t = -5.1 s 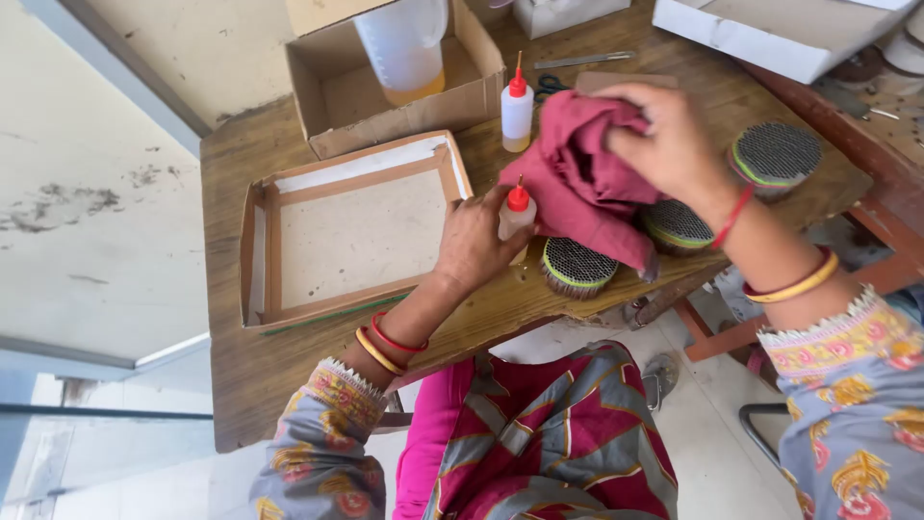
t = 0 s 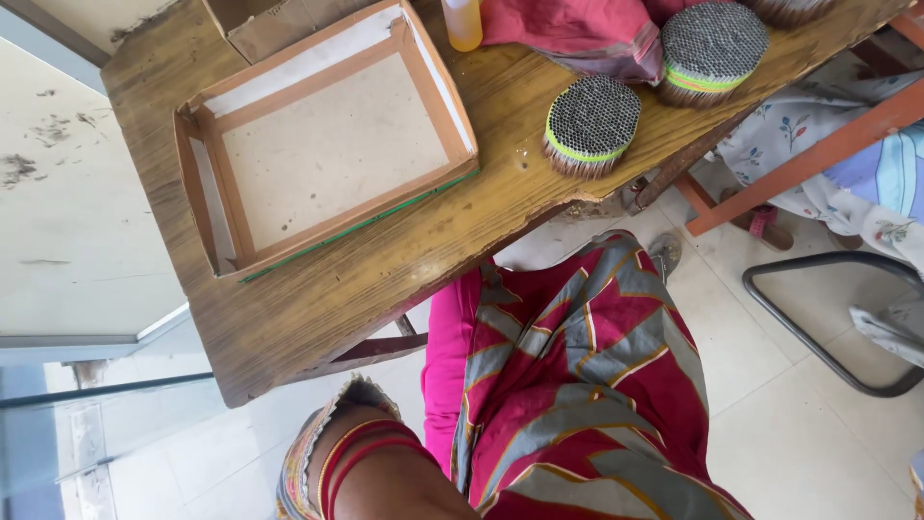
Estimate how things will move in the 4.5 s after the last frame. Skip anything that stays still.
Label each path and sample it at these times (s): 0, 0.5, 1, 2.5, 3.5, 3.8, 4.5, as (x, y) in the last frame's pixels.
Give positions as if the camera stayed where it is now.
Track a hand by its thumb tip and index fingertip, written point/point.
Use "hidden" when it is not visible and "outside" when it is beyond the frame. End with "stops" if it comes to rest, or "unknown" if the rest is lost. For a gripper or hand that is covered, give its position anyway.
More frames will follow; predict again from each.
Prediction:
shallow cardboard tray: (326, 142) (326, 142) (326, 142) (543, 313) (528, 290) stops
round green-banded bundle of tubes: (710, 52) (710, 52) (710, 52) (710, 52) outside (644, 46) (547, 160)
small green-banded bundle of tubes: (591, 126) (591, 126) (591, 126) (591, 126) (549, 6) (536, 37) (536, 37)

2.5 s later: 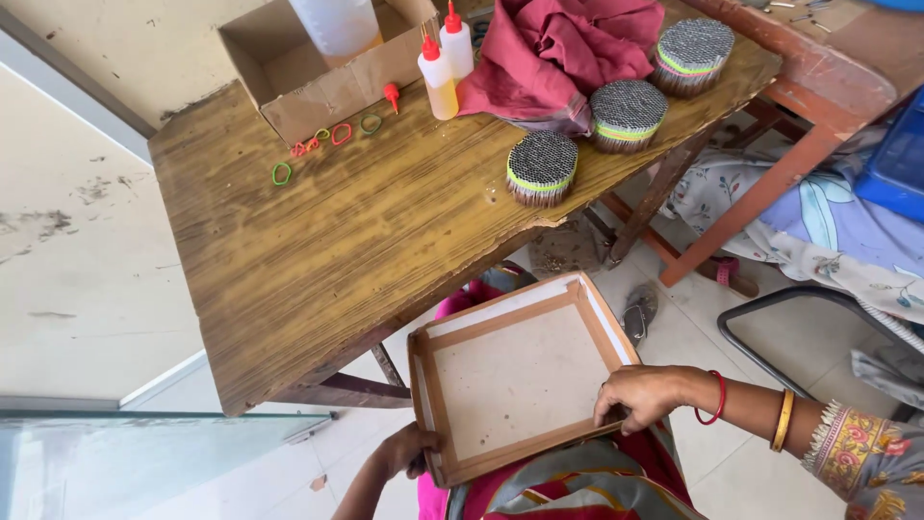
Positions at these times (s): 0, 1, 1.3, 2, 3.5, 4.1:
shallow cardboard tray: (520, 378) (501, 353) stops
red-capped squeeze bottle, nearly empty: (458, 46) (458, 46) (458, 46) (458, 46) (392, 136) (356, 276)
round green-banded bundle of tubes: (627, 114) (615, 108) (557, 138) (495, 225) (457, 199) (472, 194)
small green-banded bundle of tubes: (541, 168) (498, 115) (488, 140) stops
left hand: (439, 440)/(433, 452) (524, 140)/(496, 88) (523, 165)/(506, 125) (431, 211)/(424, 193) (375, 193)/(413, 173) (356, 270)/(370, 244)
right hand: (628, 435)/(600, 426) (584, 157)/(678, 72) (539, 187)/(618, 102) (488, 260)/(528, 177) (409, 136)/(410, 93) (449, 231)/(503, 141)

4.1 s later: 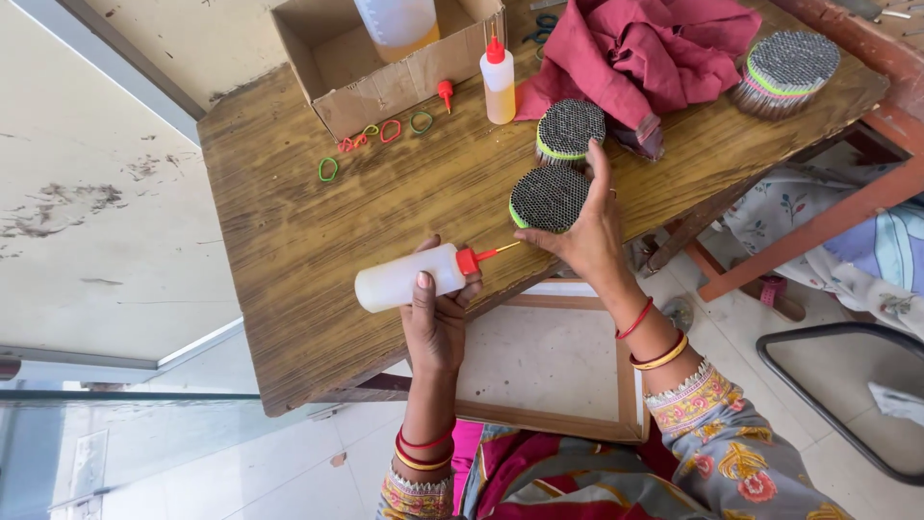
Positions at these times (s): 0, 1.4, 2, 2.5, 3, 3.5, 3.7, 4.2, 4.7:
red-capped squeeze bottle, nearly empty: (413, 277) (485, 352) (481, 350) (473, 355) (472, 345) (504, 356) (506, 350) (516, 350) (509, 371)
round green-banded bundle of tubes: (550, 201) (532, 253) (532, 258) (526, 262) (524, 266) (528, 260) stops
left hand: (418, 277)/(431, 245) (526, 326)/(502, 309) (522, 321)/(495, 302) (515, 324)/(487, 306) (513, 314)/(485, 298) (550, 330)/(523, 309) (548, 326)/(523, 306) (556, 326)/(529, 305) (551, 337)/(513, 307)
right hand: (517, 238)/(595, 145) (509, 299)/(569, 242) (511, 298)/(567, 248) (509, 304)/(557, 261) (509, 309)/(555, 264) (513, 297)/(563, 253) (513, 298)/(562, 254) (513, 296)/(553, 253) (512, 298)/(568, 249)

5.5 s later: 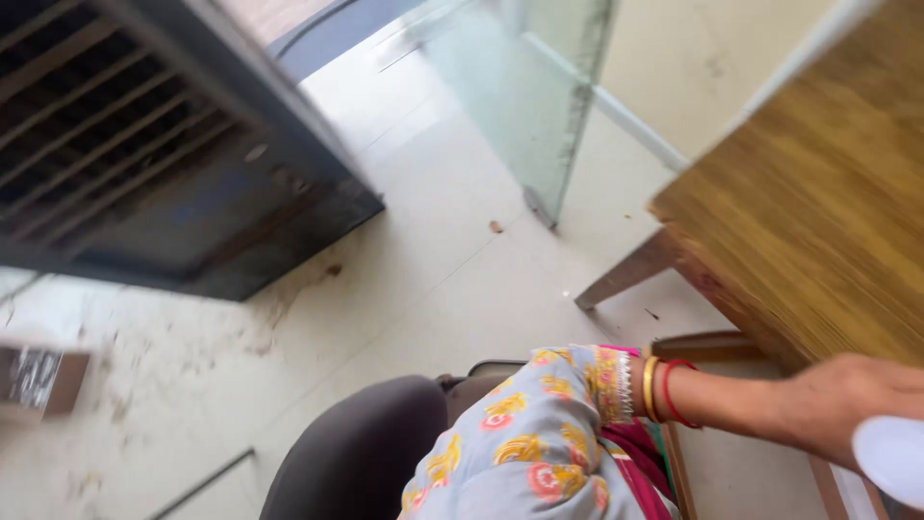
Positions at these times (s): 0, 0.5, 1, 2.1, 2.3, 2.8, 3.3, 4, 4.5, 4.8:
red-capped squeeze bottle, nearly empty: (892, 455) (814, 376) (844, 384) outside outside outside outside outside outside outside
left hand: (920, 463)/outside (830, 379)/(834, 336) (881, 412)/(892, 346) outside outside outside outside outside outside outside

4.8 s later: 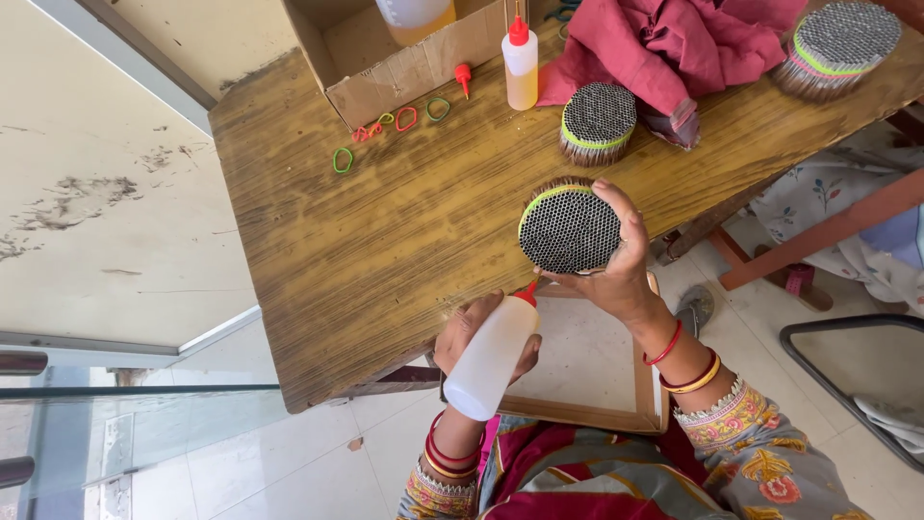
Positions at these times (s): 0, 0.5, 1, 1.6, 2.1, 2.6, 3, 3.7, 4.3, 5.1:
red-capped squeeze bottle, nearly empty: (492, 355) (511, 340) (512, 340) (499, 354) (534, 336) (486, 320) (501, 315) (509, 319) (500, 330) (505, 332)
round green-banded bundle of tubes: (569, 228) (562, 237) (558, 240) (574, 220) (570, 226) (588, 218) (579, 227) (570, 236) (582, 224) (587, 219)
left hand: (536, 326)/(509, 307) (554, 319)/(519, 292) (555, 317)/(520, 292) (549, 336)/(519, 306) (578, 313)/(552, 294) (532, 298)/(490, 259) (543, 288)/(510, 268) (548, 290)/(513, 269) (545, 302)/(511, 281) (551, 302)/(513, 280)
right hand: (540, 271)/(630, 212) (538, 279)/(608, 233) (535, 285)/(602, 239) (544, 264)/(635, 198) (545, 259)/(623, 229) (552, 252)/(661, 211) (548, 257)/(638, 226) (544, 269)/(623, 245) (549, 259)/(651, 219) (552, 252)/(659, 213)

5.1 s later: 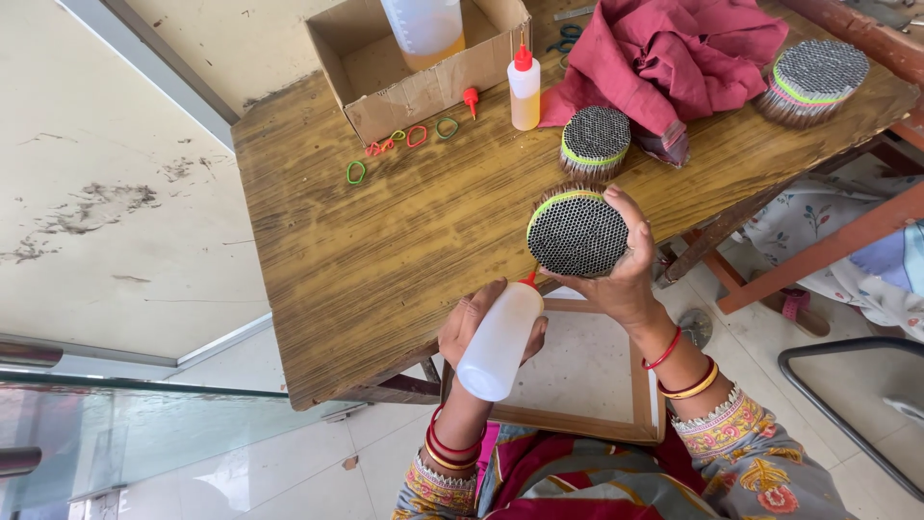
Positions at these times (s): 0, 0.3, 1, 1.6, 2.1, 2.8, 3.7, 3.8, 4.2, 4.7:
red-capped squeeze bottle, nearly empty: (500, 338) (505, 330) (456, 312) (448, 268) (433, 234) (412, 243) stops
round green-banded bundle of tubes: (576, 233) (579, 231) (610, 210) (671, 188) (604, 187) (512, 198) (520, 203) stops
left hand: (543, 309)/(507, 288) (551, 308)/(508, 278) (503, 302)/(482, 273) (436, 256)/(480, 255) (402, 227)/(452, 222) (525, 230)/(508, 216) (517, 229)/(509, 221) (519, 229)/(508, 221) (513, 230)/(508, 220) (524, 235)/(506, 229)
right hand: (545, 265)/(640, 224) (546, 263)/(631, 217) (569, 246)/(694, 200) (617, 217)/(772, 201) (578, 239)/(656, 133) (520, 239)/(488, 141) (529, 240)/(470, 148) (528, 244)/(470, 147) (525, 243)/(470, 146) (531, 225)/(472, 147)

